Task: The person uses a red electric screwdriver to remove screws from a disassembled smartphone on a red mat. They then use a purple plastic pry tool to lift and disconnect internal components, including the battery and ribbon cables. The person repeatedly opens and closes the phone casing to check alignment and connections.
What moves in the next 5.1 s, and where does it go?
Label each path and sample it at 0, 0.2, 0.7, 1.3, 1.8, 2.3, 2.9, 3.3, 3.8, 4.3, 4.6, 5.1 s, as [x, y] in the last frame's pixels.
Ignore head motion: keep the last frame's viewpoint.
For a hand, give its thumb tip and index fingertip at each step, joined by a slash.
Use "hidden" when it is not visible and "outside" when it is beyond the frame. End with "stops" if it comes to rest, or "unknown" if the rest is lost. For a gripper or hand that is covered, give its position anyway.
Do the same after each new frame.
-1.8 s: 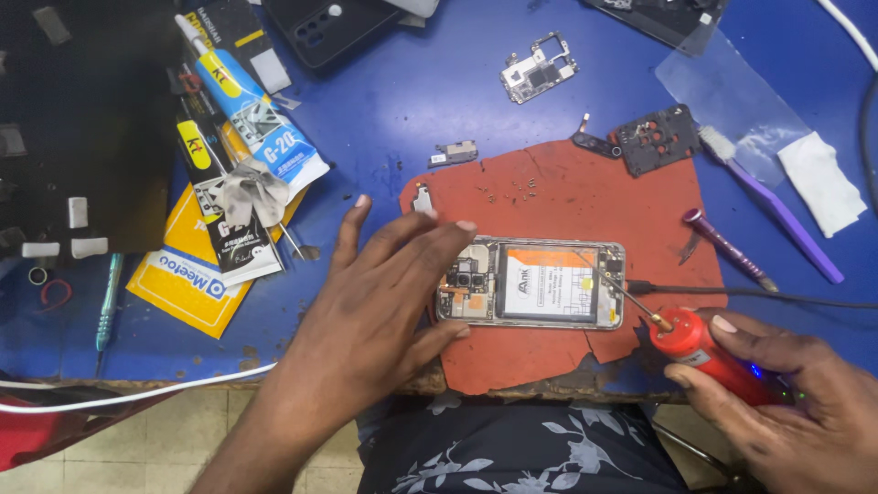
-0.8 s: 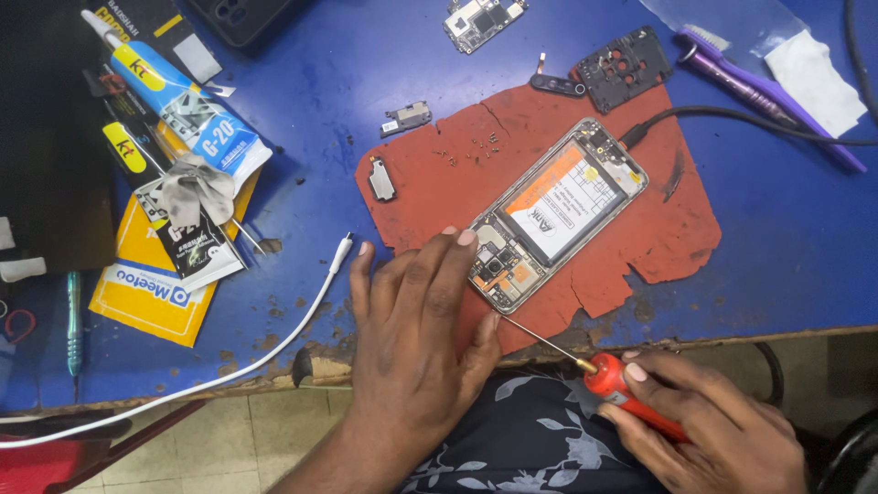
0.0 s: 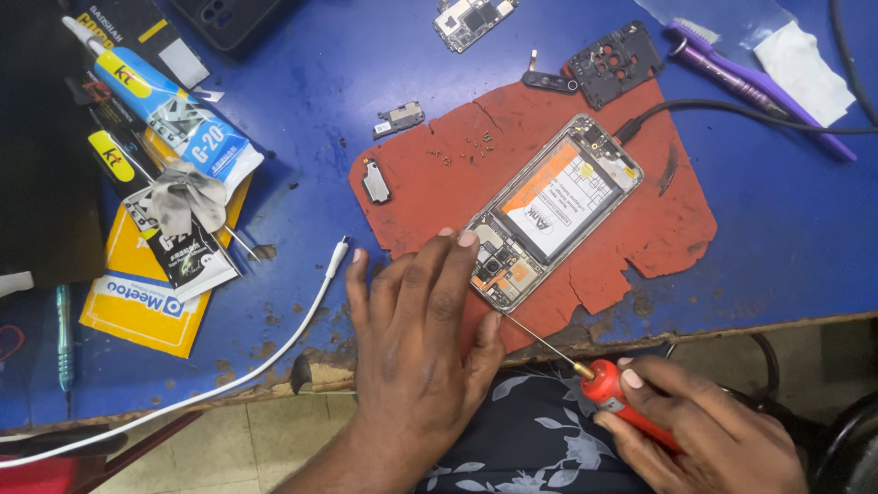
red electric screwdriver: [626, 402] [624, 410] [626, 415] [617, 409] [610, 398] [594, 382] [580, 374] [691, 335] [758, 298] [740, 275] [709, 246] [732, 225]
disassembled smartphone: [551, 213] [552, 215] [550, 217] [552, 218] [550, 218] [549, 220] [542, 220] [546, 223] [524, 239] [520, 257] [514, 269] [519, 265]
black charging cable: [734, 111] [734, 111] [734, 111] [734, 111] [734, 111] [734, 111] [734, 111] [734, 111] [746, 142] [766, 190] [641, 244] [829, 69]
left hand: [491, 323]/[464, 237] [494, 323]/[463, 240] [492, 325]/[461, 243] [495, 324]/[461, 240] [494, 326]/[459, 242] [495, 330]/[455, 242] [493, 330]/[445, 242] [519, 338]/[451, 243] [483, 334]/[439, 253] [475, 322]/[462, 244] [462, 333]/[433, 234] [462, 335]/[420, 237]
right hand: [612, 418]/[638, 393] [611, 431]/[635, 389] [609, 423]/[638, 411] [601, 423]/[629, 402] [595, 420]/[623, 390] [578, 408]/[605, 378] [567, 402]/[587, 364] [680, 348]/[729, 304] [743, 311]/[740, 252] [733, 295]/[721, 245] [727, 284]/[723, 224] [755, 256]/[746, 201]

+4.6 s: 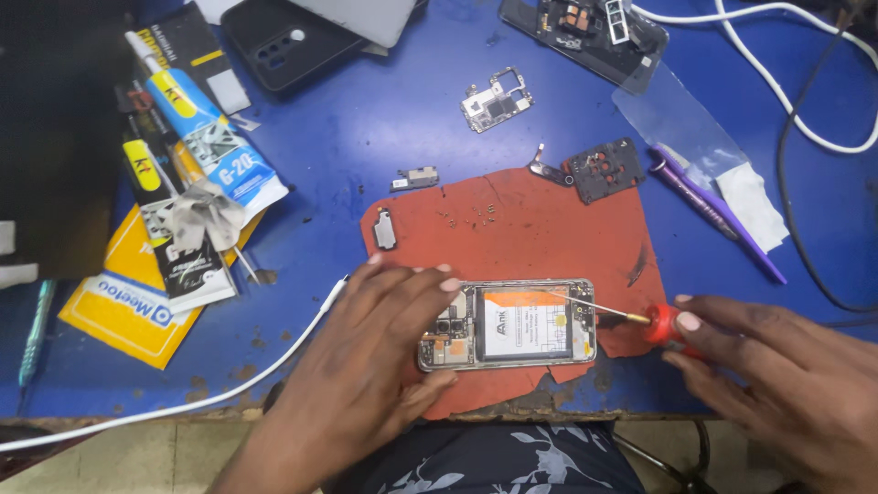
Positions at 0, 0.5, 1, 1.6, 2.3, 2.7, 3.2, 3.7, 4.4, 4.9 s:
red electric screwdriver: [672, 329] [692, 314] [700, 306] [629, 297] [590, 296] [577, 296] [568, 295] [560, 290] [545, 249] [499, 187]
disassembled smartphone: [508, 325] [510, 321] [509, 320] [508, 318] [508, 319] [506, 321] [504, 321] [501, 321] [498, 319] [488, 317]
black charging cable: [617, 320] [651, 300] stops
left hand: [450, 378]/[444, 284] [446, 379]/[427, 283] [446, 379]/[426, 287] [448, 380]/[429, 279] [449, 380]/[427, 278] [447, 380]/[424, 279] [449, 381]/[424, 277] [444, 379]/[422, 280] [438, 377]/[423, 281] [428, 378]/[415, 275]
right hand: [684, 365]/[685, 313] [708, 344]/[705, 296] [722, 337]/[714, 286] [664, 336]/[638, 285] [617, 349]/[608, 304] [604, 338]/[597, 301] [595, 334]/[586, 299] [589, 328]/[579, 293] [589, 284]/[557, 240] [540, 191]/[498, 182]

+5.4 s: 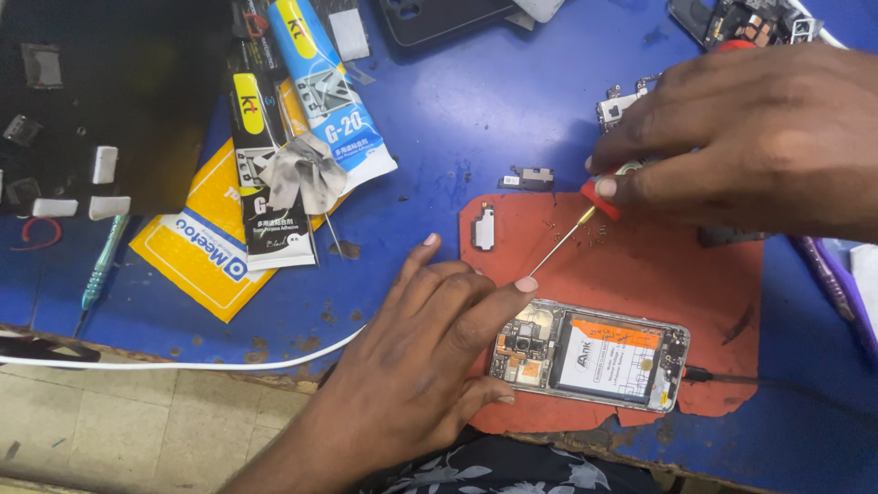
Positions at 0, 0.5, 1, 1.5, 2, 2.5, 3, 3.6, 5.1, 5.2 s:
red electric screwdriver: [604, 198] [581, 197] [569, 204] [563, 214] [574, 186] [563, 197] [560, 196] [549, 195] outside outside
left hand: [512, 402]/[521, 284] [501, 398]/[517, 287] [503, 401]/[515, 286] [506, 399]/[514, 282] [505, 398]/[514, 282] [503, 398]/[514, 283] [507, 396]/[515, 278] [507, 396]/[487, 321] [511, 479]/[511, 474] [492, 457]/[489, 465]
right hand: [683, 217]/[607, 190] [636, 211]/[580, 191] [650, 204]/[568, 195] [647, 218]/[564, 203] [630, 204]/[573, 181] [608, 210]/[566, 187] [617, 210]/[564, 185] [611, 207]/[548, 189] outside outside

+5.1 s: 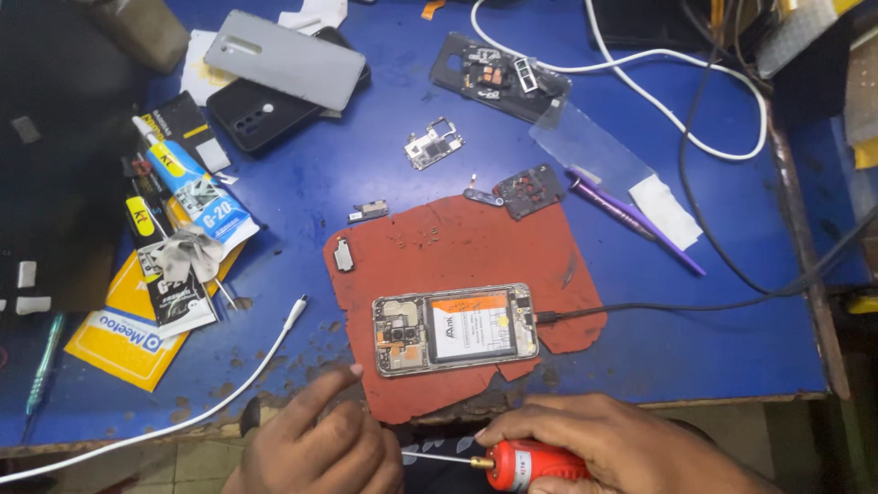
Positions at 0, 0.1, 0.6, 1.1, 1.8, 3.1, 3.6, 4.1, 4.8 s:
red electric screwdriver: [532, 467] [536, 468] [664, 370] [632, 318] [623, 302] [608, 286] [643, 344] [653, 389] [647, 414]
disassembled smartphone: [456, 329] [456, 329] [456, 329] [456, 329] [456, 329] [456, 329] [456, 329] [476, 324] [488, 331]
black charging cable: [658, 307] [658, 307] [658, 307] [658, 307] [658, 307] [658, 307] [658, 307] [675, 299] [671, 274]
left hand: [380, 438]/[376, 431] [373, 432]/[370, 438] [197, 386]/[209, 361] [249, 315]/[232, 285] [281, 314]/[277, 286] [283, 321]/[278, 294] [394, 365]/[374, 290] [424, 372]/[409, 293] [457, 394]/[426, 314]
right hand: [521, 491]/[489, 439] outside/[500, 446] [643, 403]/[645, 318] [626, 346]/[639, 298] [634, 328]/[638, 295] [629, 306]/[620, 271] [643, 372]/[649, 331] [640, 411]/[666, 368] [624, 428]/[657, 394]

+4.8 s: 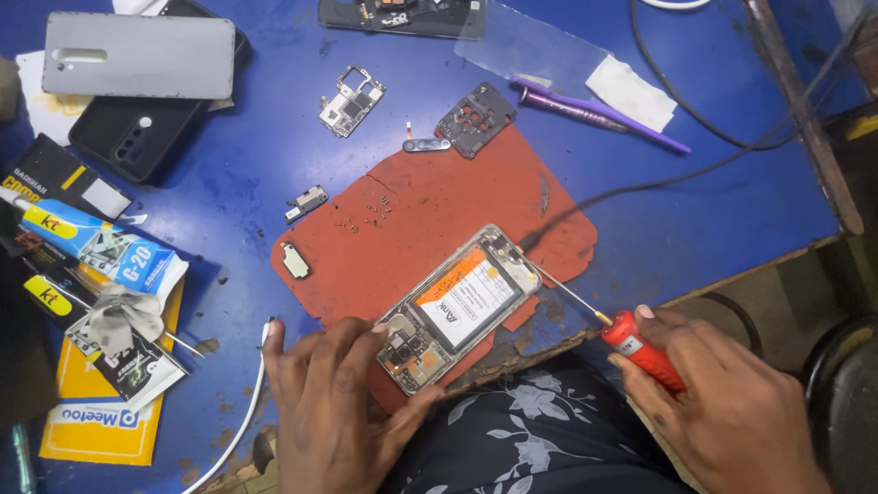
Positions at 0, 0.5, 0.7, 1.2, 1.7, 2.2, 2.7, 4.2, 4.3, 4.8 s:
red electric screwdriver: [641, 350] [632, 350] [636, 353] [639, 353] [637, 358] [663, 310] [628, 306] [616, 296] [613, 296] [610, 306]
disassembled smartphone: [456, 310] [454, 308] [456, 309] [456, 308] [455, 308] [432, 297] [412, 299] [406, 300] stops
black charging cable: [638, 188] [629, 169] [629, 169] [629, 169] [629, 169] [660, 209] [643, 233] [621, 236] stops
left hand: [437, 392]/[373, 327] [450, 401]/[379, 337] [451, 402]/[380, 338] [451, 402]/[379, 336] [449, 399]/[378, 335] [386, 355]/[336, 288] [363, 356]/[317, 275] [361, 355]/[311, 281] stops
right hand: [620, 370]/[647, 326] [613, 364]/[640, 330] [614, 363]/[645, 332] [618, 366]/[649, 339] [614, 371]/[646, 343] [649, 338]/[668, 282] [637, 329]/[647, 292] [642, 311]/[628, 279] [639, 313]/[626, 281] [629, 328]/[625, 291]

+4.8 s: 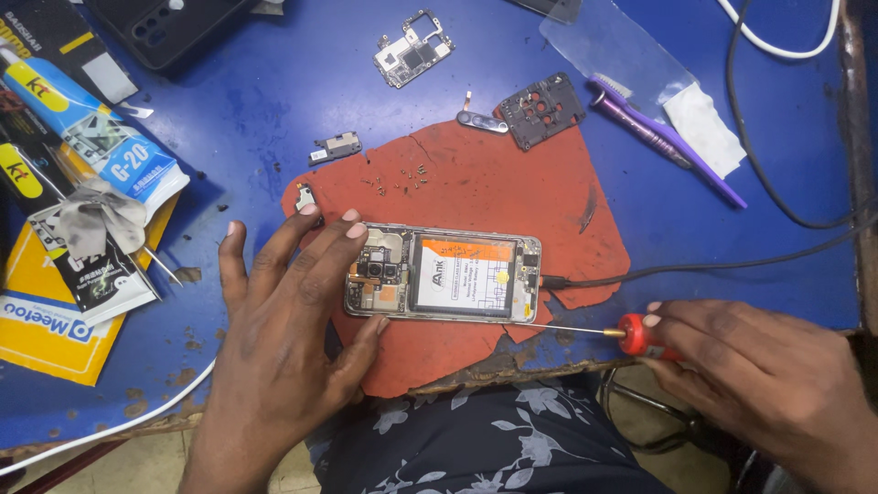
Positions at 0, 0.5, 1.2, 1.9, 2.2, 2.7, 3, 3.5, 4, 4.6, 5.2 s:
red electric screwdriver: [642, 336] [662, 342] [650, 341] [658, 347] [657, 348] [641, 338] [638, 336] [636, 339] [605, 338] [574, 343] [551, 345]
left hand: [382, 321]/[356, 228] [380, 323]/[354, 231] [382, 322]/[355, 231] [383, 325]/[357, 233] [383, 324]/[357, 231] [386, 323]/[360, 233] [384, 325]/[358, 233] [380, 322]/[353, 232] [376, 325]/[355, 231] [371, 329]/[352, 236] [365, 332]/[348, 241]
right hand: [655, 363]/[666, 326] [684, 363]/[683, 324] [670, 371]/[673, 330] [677, 369]/[686, 336] [670, 372]/[681, 341] [652, 360]/[657, 318] [644, 362]/[657, 318] [647, 365]/[658, 321] [611, 364]/[628, 327] [580, 375]/[594, 330] [560, 375]/[572, 328]

